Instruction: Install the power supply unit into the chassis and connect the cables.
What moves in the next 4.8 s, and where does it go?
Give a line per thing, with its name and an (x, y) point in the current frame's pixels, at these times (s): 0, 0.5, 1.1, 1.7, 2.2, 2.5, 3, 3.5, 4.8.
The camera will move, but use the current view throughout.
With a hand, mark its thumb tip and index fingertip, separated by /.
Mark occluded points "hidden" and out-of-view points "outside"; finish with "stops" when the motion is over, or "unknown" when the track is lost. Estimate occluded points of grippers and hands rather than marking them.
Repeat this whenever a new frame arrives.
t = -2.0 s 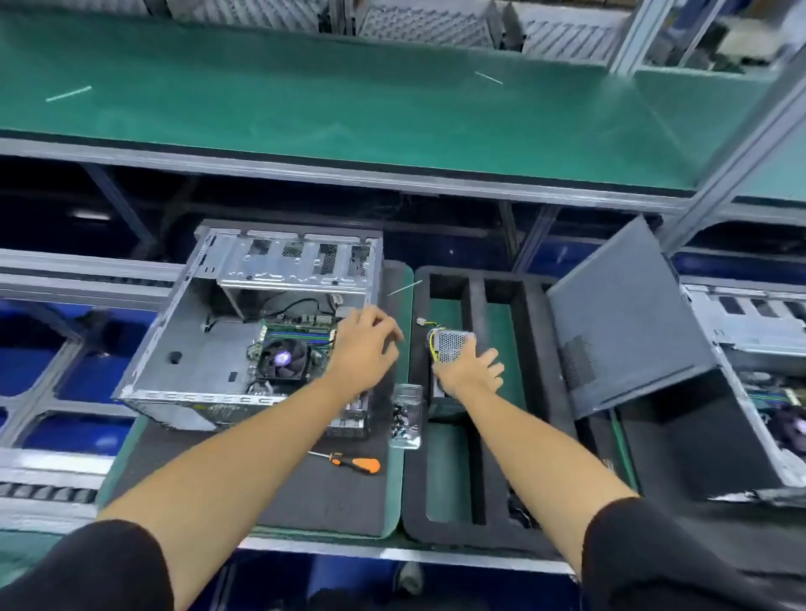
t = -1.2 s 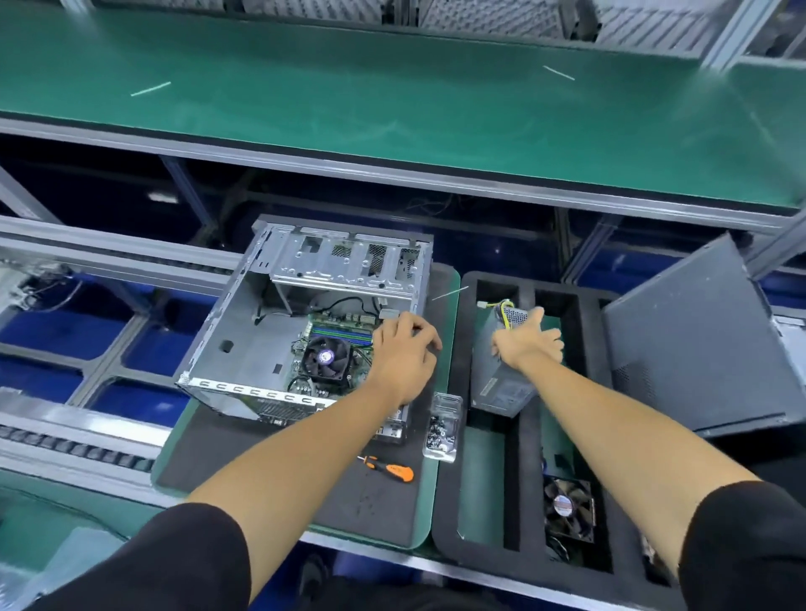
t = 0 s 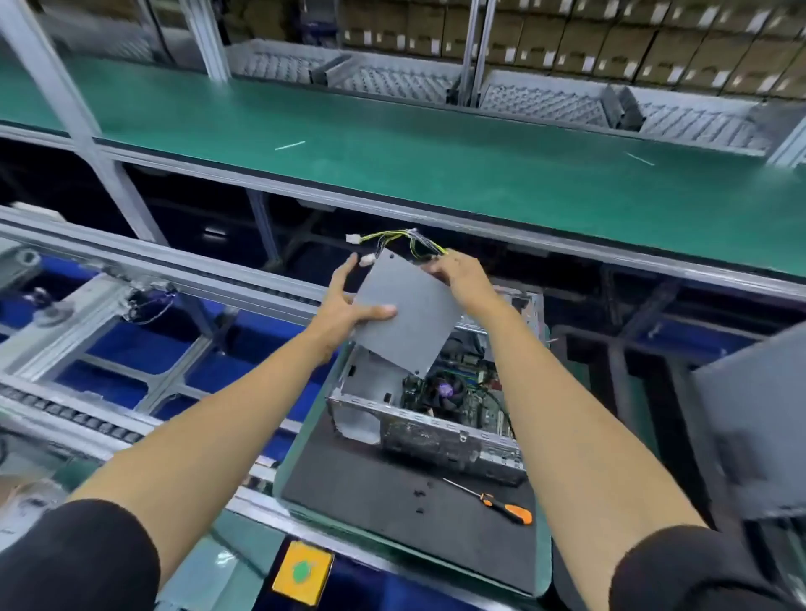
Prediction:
gray power supply unit with cables: (405, 311) (397, 319) (398, 342) (397, 354) (395, 361) (389, 370) (389, 370) (388, 368) (389, 386)
left hand: (396, 311)/(360, 262) (413, 335)/(358, 284) (419, 371)/(381, 324) (409, 357)/(400, 340) (411, 373)/(394, 329) (414, 369)/(391, 345) (416, 360)/(397, 342) (410, 360)/(398, 340) (412, 341)/(420, 337)
right hand: (436, 274)/(429, 280) (427, 302)/(430, 275) (422, 349)/(405, 329) (415, 351)/(393, 336) (412, 383)/(411, 366) (422, 369)/(422, 373) (431, 373)/(424, 374) (439, 381)/(424, 370) (438, 382)/(424, 366)

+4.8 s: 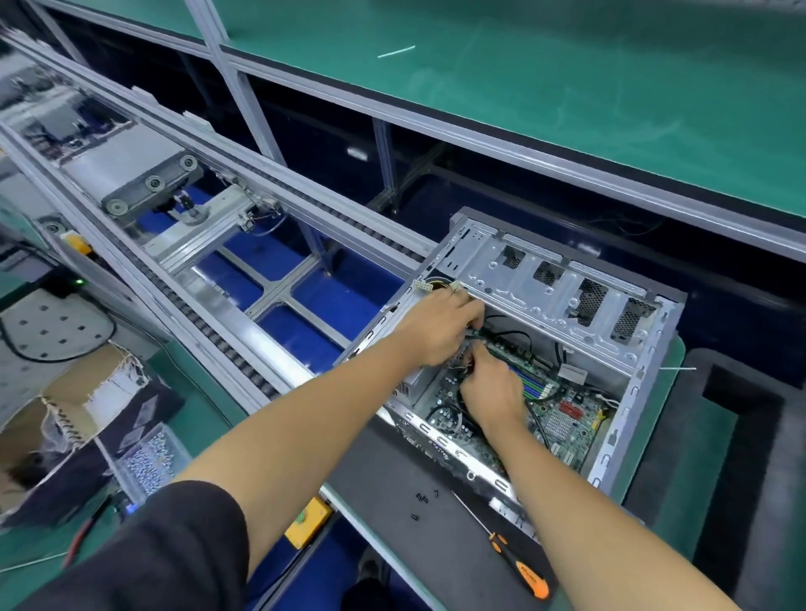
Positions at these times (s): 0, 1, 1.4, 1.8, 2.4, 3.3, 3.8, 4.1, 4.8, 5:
gray power supply unit with cables: (416, 372) (414, 361) (408, 356) (399, 357) (406, 359) (392, 365) stops
left hand: (458, 325)/(472, 322) (456, 308)/(445, 304) (458, 313)/(444, 305) (427, 374)/(464, 316) (379, 374)/(450, 336) (447, 335)/(433, 325) (456, 315)/(440, 321) (455, 326)/(443, 340) stops

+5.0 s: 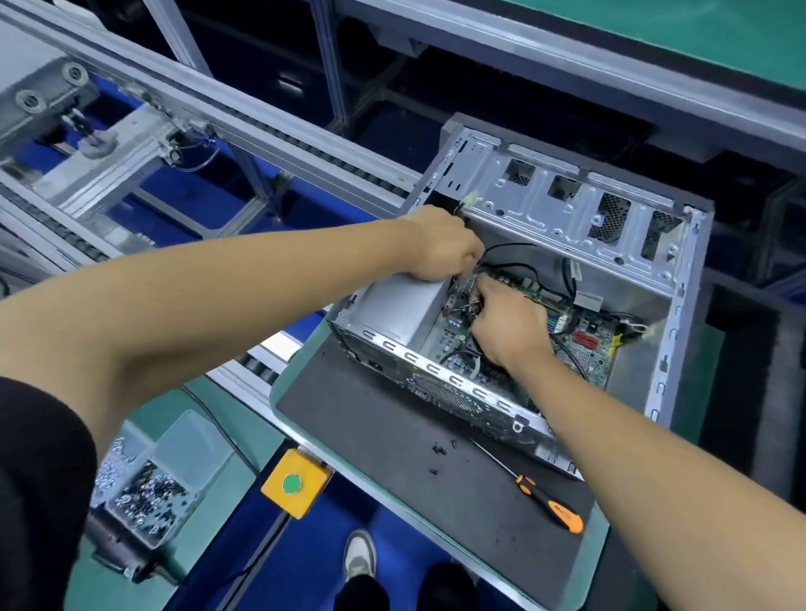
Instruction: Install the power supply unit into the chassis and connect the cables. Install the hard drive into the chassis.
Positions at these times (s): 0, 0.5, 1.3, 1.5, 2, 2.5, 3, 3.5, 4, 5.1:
gray power supply unit with cables: (399, 306) (407, 285) stops
hard drive with green circuit board: hidden hidden hidden hidden outside outside outside (607, 286) (572, 324) (590, 320)
left hand: (466, 256)/(458, 275) (455, 283)/(437, 274) (595, 284)/(567, 283) (763, 435)/(751, 410) outside outside outside (584, 265)/(592, 264) (562, 291)/(535, 287) (585, 288)/(562, 275)
right hand: (494, 319)/(479, 303) (492, 318)/(477, 300) (737, 394)/(704, 371) outside outside outside outside (682, 296)/(672, 292) (628, 307)/(634, 303) (646, 348)/(641, 313)

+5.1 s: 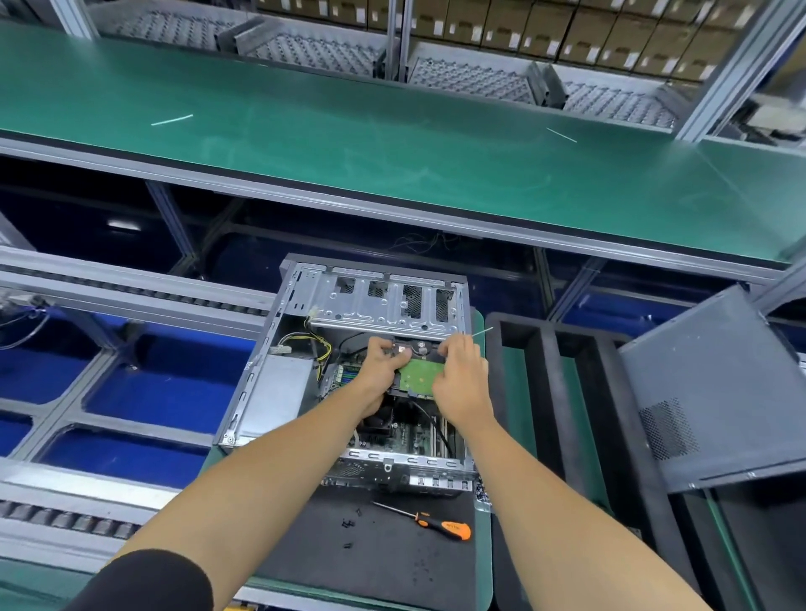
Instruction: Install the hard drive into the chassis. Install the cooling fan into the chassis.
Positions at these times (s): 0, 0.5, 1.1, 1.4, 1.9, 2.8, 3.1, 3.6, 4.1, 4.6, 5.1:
hard drive with green circuit board: (418, 373) (423, 370) (422, 356) (420, 353) (422, 350) (428, 343) stops
black square cooling fan: (629, 558) (629, 558) (629, 558) (629, 558) (629, 558) (629, 558) (630, 571) (666, 530) (580, 362) (375, 343) (350, 407)
left hand: (410, 352)/(395, 347) (418, 352)/(401, 351) (423, 384)/(401, 346) (417, 371)/(410, 358) (422, 361)/(406, 358) (554, 414)/(553, 399) (542, 435)/(543, 421) (542, 443)/(544, 427) (538, 349)/(514, 335) (363, 348)/(353, 335) (352, 402)/(358, 374)
right hand: (455, 380)/(441, 358) (448, 381)/(438, 358) (446, 380)/(436, 359) (447, 379)/(435, 358) (447, 380)/(435, 358) (592, 522)/(605, 485) (612, 552)/(596, 504) (665, 513)/(641, 493) (585, 340)/(536, 332) (395, 343)/(382, 315) (395, 412)/(395, 408)

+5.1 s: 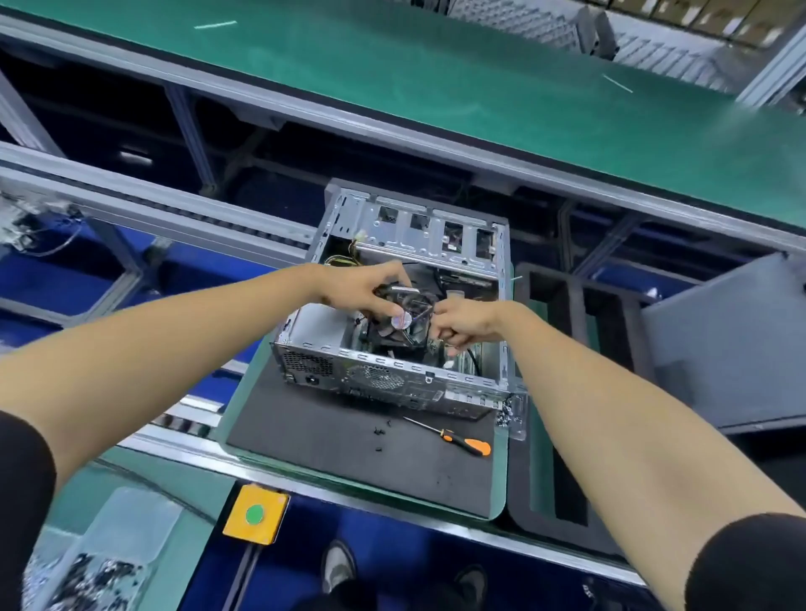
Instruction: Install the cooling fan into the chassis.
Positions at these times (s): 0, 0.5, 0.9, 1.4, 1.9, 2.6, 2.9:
black square cooling fan: (402, 319) (405, 346) (412, 346) (422, 330) (419, 310) stops
left hand: (401, 317)/(406, 294) (387, 354)/(393, 358) (388, 353)/(393, 352) (432, 364)/(410, 365) (434, 370)/(427, 355) (450, 355)/(437, 369) (438, 385)/(431, 381)
right hand: (435, 335)/(436, 330) (437, 360)/(425, 365) (438, 366)/(421, 365) (444, 354)/(430, 368) (436, 338)/(410, 337) (410, 306)/(403, 311) (408, 305)/(406, 306)

